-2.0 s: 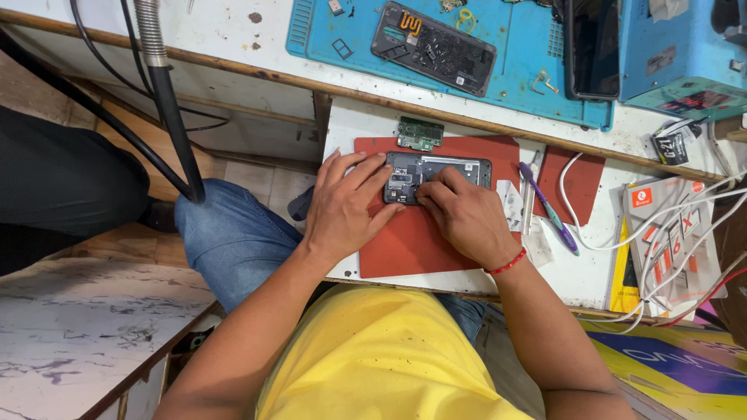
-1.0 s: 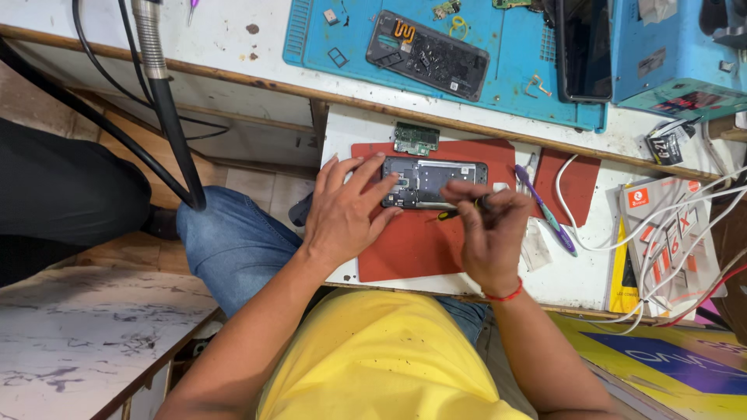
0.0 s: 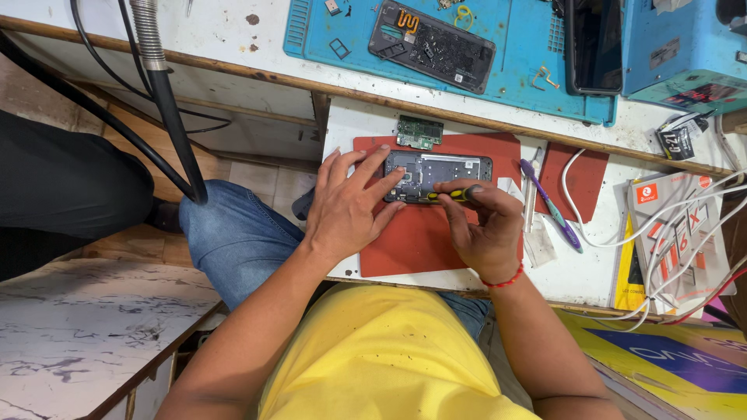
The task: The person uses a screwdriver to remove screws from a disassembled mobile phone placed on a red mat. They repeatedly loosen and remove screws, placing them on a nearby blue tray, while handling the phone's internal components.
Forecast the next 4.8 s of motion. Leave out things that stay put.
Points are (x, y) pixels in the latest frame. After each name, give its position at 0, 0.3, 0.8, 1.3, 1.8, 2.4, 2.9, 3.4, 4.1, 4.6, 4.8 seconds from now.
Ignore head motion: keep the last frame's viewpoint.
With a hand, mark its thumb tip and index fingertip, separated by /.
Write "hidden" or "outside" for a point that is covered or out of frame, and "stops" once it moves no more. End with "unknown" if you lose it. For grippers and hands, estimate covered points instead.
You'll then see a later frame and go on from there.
yellow and black screwdriver: (455, 195) (433, 194) (429, 193) (430, 194) (435, 191) (447, 188) (515, 109) hidden hidden hidden hidden
left hand: (401, 208)/(399, 175) (401, 210)/(401, 176) (399, 210)/(397, 176) (402, 208)/(402, 175) (401, 208)/(399, 175) (402, 209)/(400, 176) (402, 209)/(399, 177) (401, 210)/(391, 174) (400, 211)/(389, 178) stops
right hand: (445, 200)/(475, 188) (441, 193)/(465, 185) (442, 205)/(435, 184) (441, 202)/(442, 189) (443, 198)/(444, 187) (445, 199)/(447, 184) (503, 90)/(512, 67) (446, 56)/(451, 53) (466, 75)/(475, 74) (398, 169)/(404, 159) (398, 170)/(403, 160)

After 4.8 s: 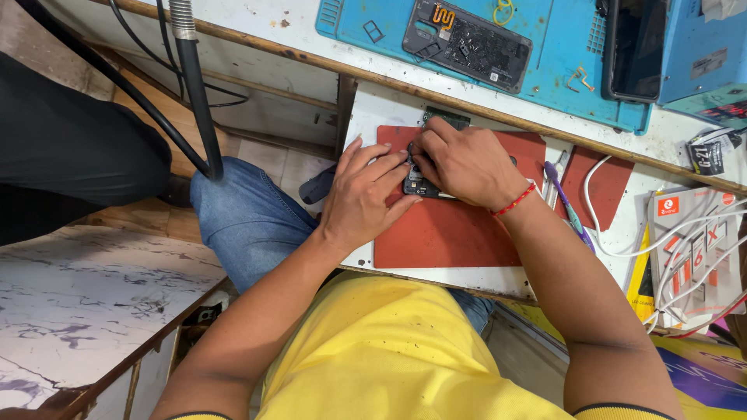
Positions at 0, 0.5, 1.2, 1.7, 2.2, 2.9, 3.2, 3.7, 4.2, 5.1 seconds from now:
left hand: (413, 202)/(405, 169) (412, 201)/(407, 168) (414, 203)/(406, 167) (412, 202)/(407, 167) (419, 182)/(410, 144) (417, 145)/(426, 134) (409, 138)/(423, 135) (422, 149)/(430, 151) (414, 181)/(410, 167) (407, 194)/(408, 175)
right hand: (418, 160)/(424, 151) (422, 163)/(417, 153) (467, 182)/(467, 173) (417, 160)/(416, 155) (439, 147)/(443, 140) (436, 164)/(428, 135) (429, 183)/(424, 139) (441, 157)/(440, 145) (430, 154)/(436, 148) (420, 158)/(416, 154)

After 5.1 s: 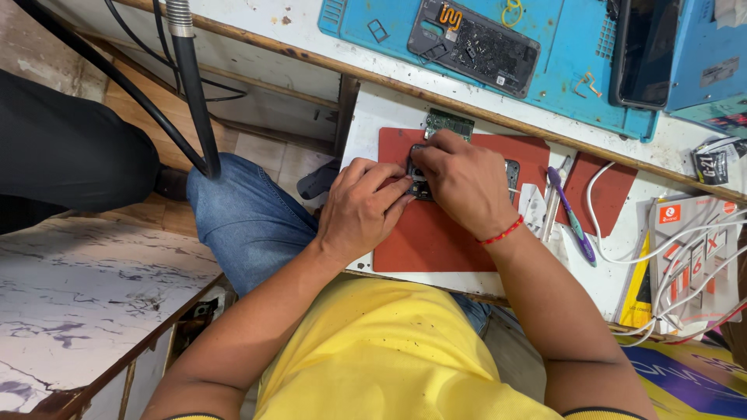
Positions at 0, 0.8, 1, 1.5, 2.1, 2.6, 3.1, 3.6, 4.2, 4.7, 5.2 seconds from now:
yellow and black screwdriver: (514, 190) (482, 209) (469, 216) (473, 149) (478, 151) (481, 148) (480, 148) (471, 152) (439, 142) (447, 150) (431, 146)
right hand: (422, 163)/(418, 159) (485, 194)/(508, 197) (452, 225)/(482, 216) (447, 154)/(505, 143) (449, 155)/(505, 146) (450, 152)/(506, 142) (450, 151)/(505, 142) (440, 157)/(492, 149) (425, 153)/(460, 133) (423, 150)/(451, 142) (435, 149)/(432, 129)

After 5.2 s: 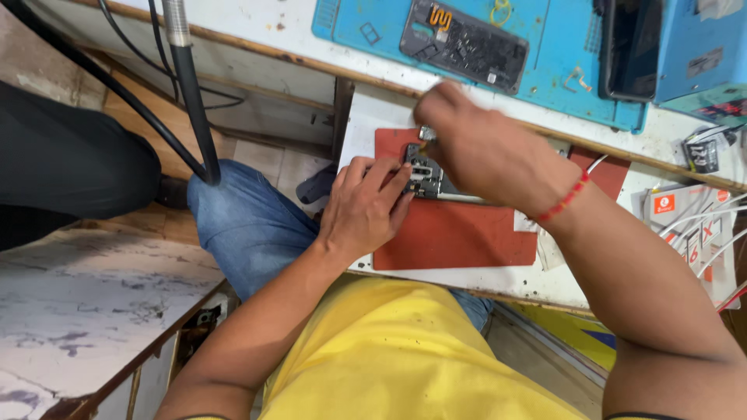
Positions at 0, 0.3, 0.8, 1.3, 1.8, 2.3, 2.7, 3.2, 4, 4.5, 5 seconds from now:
yellow and black screwdriver: (427, 144) (428, 143) (429, 140) (429, 144) (428, 147) (430, 147) (431, 147) (553, 73) hidden hidden hidden
right hand: (431, 147)/(427, 127) (424, 148)/(428, 121) (429, 150)/(432, 127) (428, 153)/(431, 127) (432, 151)/(433, 122) (427, 149)/(426, 122) (435, 147)/(432, 118) (561, 39)/(560, 15) (471, 37)/(476, 36) (471, 28)/(479, 32) (512, 26)/(521, 27)

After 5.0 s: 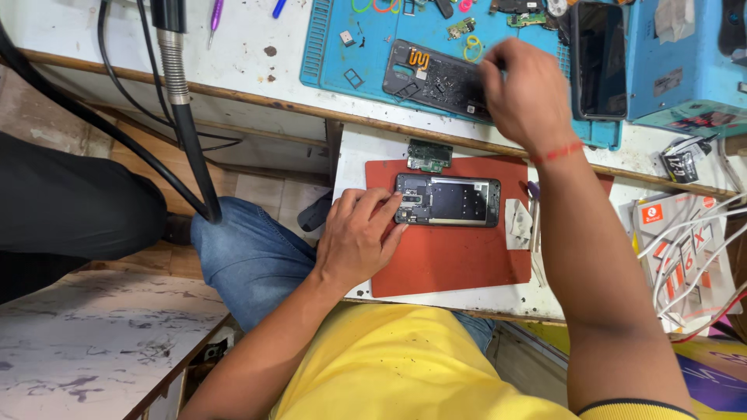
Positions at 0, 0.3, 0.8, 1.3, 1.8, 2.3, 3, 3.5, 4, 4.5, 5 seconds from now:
yellow and black screwdriver: hidden hidden hidden hidden hidden hidden (444, 234) (444, 165) (444, 167) (428, 167) (410, 163)
right hand: (481, 61)/(490, 61) (511, 110)/(514, 111) (520, 110)/(522, 105) (501, 118)/(510, 117) (406, 173)/(409, 170) (412, 181)/(404, 177) (436, 229)/(458, 216) (423, 176)/(464, 162) (421, 174)/(457, 167) (420, 175)/(447, 168) (408, 176)/(403, 150)

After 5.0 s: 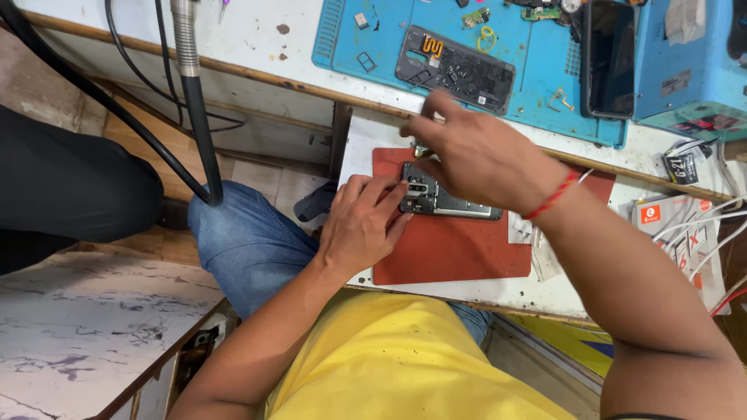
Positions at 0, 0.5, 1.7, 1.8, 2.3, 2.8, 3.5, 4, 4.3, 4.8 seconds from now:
yellow and black screwdriver: (423, 152) (421, 149) (544, 57) (506, 66) (480, 57) (477, 65) (493, 85) (506, 100) (493, 141) hidden
right hand: (420, 165)/(417, 138) (422, 147)/(433, 129) (517, 56)/(520, 53) (489, 68)/(492, 67) (468, 65)/(470, 60) (466, 71)/(471, 68) (473, 66)/(477, 72) (486, 101)/(494, 98) (477, 149)/(479, 149) (422, 213)/(429, 207)

